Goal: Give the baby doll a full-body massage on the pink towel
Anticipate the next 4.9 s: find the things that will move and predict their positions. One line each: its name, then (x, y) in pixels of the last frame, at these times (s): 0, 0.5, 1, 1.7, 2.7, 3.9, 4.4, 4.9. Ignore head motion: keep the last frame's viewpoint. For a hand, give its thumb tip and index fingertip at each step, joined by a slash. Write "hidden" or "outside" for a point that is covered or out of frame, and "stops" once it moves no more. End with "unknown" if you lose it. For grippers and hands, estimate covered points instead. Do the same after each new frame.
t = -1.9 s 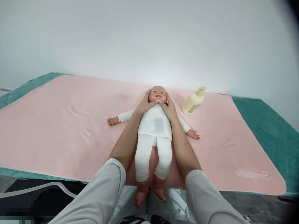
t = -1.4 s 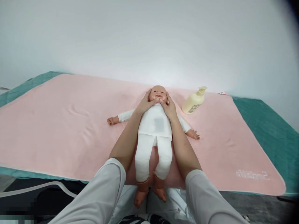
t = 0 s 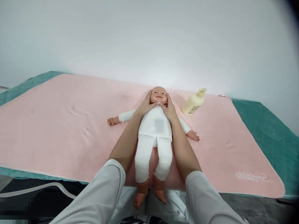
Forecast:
left hand: (160, 102)/(151, 89) (159, 100)/(152, 89) (155, 97)/(151, 89) (157, 97)/(151, 89) (156, 98)/(152, 89) (159, 101)/(151, 89) (158, 100)/(151, 89) (154, 95)/(151, 89)
right hand: (158, 102)/(166, 92) (160, 100)/(167, 92) (164, 98)/(167, 92) (162, 99)/(167, 92) (162, 99)/(167, 92) (159, 100)/(166, 92) (160, 99)/(166, 92) (165, 98)/(167, 92)

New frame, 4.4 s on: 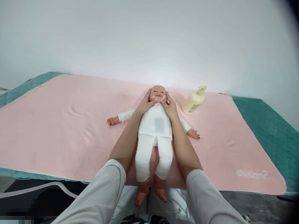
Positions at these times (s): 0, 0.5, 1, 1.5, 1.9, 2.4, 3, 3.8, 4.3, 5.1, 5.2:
left hand: (158, 99)/(151, 88) (154, 94)/(150, 88) (157, 97)/(150, 88) (159, 100)/(150, 88) (157, 97)/(150, 88) (153, 95)/(150, 89) (159, 99)/(149, 89) (157, 98)/(150, 89) (156, 97)/(148, 89) (154, 97)/(148, 89) (153, 97)/(148, 89)
right hand: (160, 98)/(166, 91) (164, 97)/(166, 91) (161, 98)/(166, 91) (160, 99)/(166, 91) (163, 98)/(166, 91) (166, 96)/(167, 91) (160, 98)/(167, 91) (163, 98)/(167, 91) (164, 97)/(166, 91) stops

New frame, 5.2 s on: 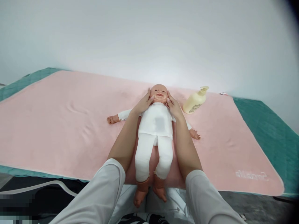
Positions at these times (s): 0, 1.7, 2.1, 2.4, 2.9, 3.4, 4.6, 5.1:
left hand: (154, 96)/(149, 88) (197, 81)/(196, 91) unknown
right hand: (166, 96)/(167, 90) (208, 79)/(202, 83) (199, 79)/(199, 84) (203, 83)/(199, 84) (206, 83)/(201, 82) (214, 79)/(206, 79) unknown

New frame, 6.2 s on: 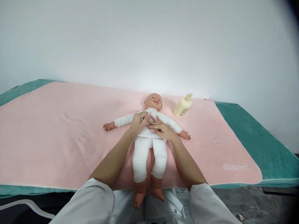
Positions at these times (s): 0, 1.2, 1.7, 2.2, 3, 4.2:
left hand: (151, 113)/(147, 123) (157, 131)/(161, 126) (152, 121)/(153, 113) (144, 116)/(144, 111) (144, 116)/(144, 111) (159, 137)/(162, 137)
right hand: (151, 130)/(145, 127) (162, 120)/(162, 114) (162, 120)/(162, 114) (160, 120)/(158, 112) (152, 126)/(148, 118) (159, 120)/(159, 114)

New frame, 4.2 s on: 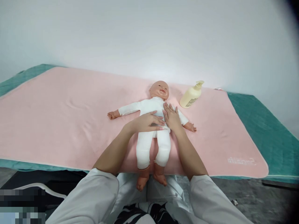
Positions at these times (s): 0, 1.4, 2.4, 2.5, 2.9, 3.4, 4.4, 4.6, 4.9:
left hand: (163, 128)/(166, 127) (148, 107)/(152, 100) (148, 107)/(151, 100) (149, 107)/(151, 100) (161, 123)/(166, 122) (158, 115)/(161, 108) (148, 107)/(150, 100) unknown
right hand: (163, 110)/(163, 104) (155, 124)/(149, 120) (165, 110)/(164, 104) (165, 110)/(164, 104) (165, 110)/(163, 104) (165, 110)/(163, 104) (155, 124)/(148, 123) (157, 119)/(149, 115) (162, 111)/(158, 104)

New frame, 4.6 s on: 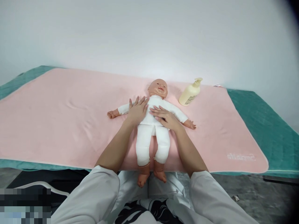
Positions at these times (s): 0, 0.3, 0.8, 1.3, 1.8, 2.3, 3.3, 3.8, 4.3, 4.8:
right hand: (155, 117)/(148, 113) (161, 109)/(156, 102) (166, 108)/(165, 103) (166, 108)/(165, 103) (176, 110)/(173, 104) (193, 126)/(200, 122) (196, 114)/(205, 108) (166, 120)/(162, 114) (160, 125)/(156, 124) (161, 126)/(157, 124)

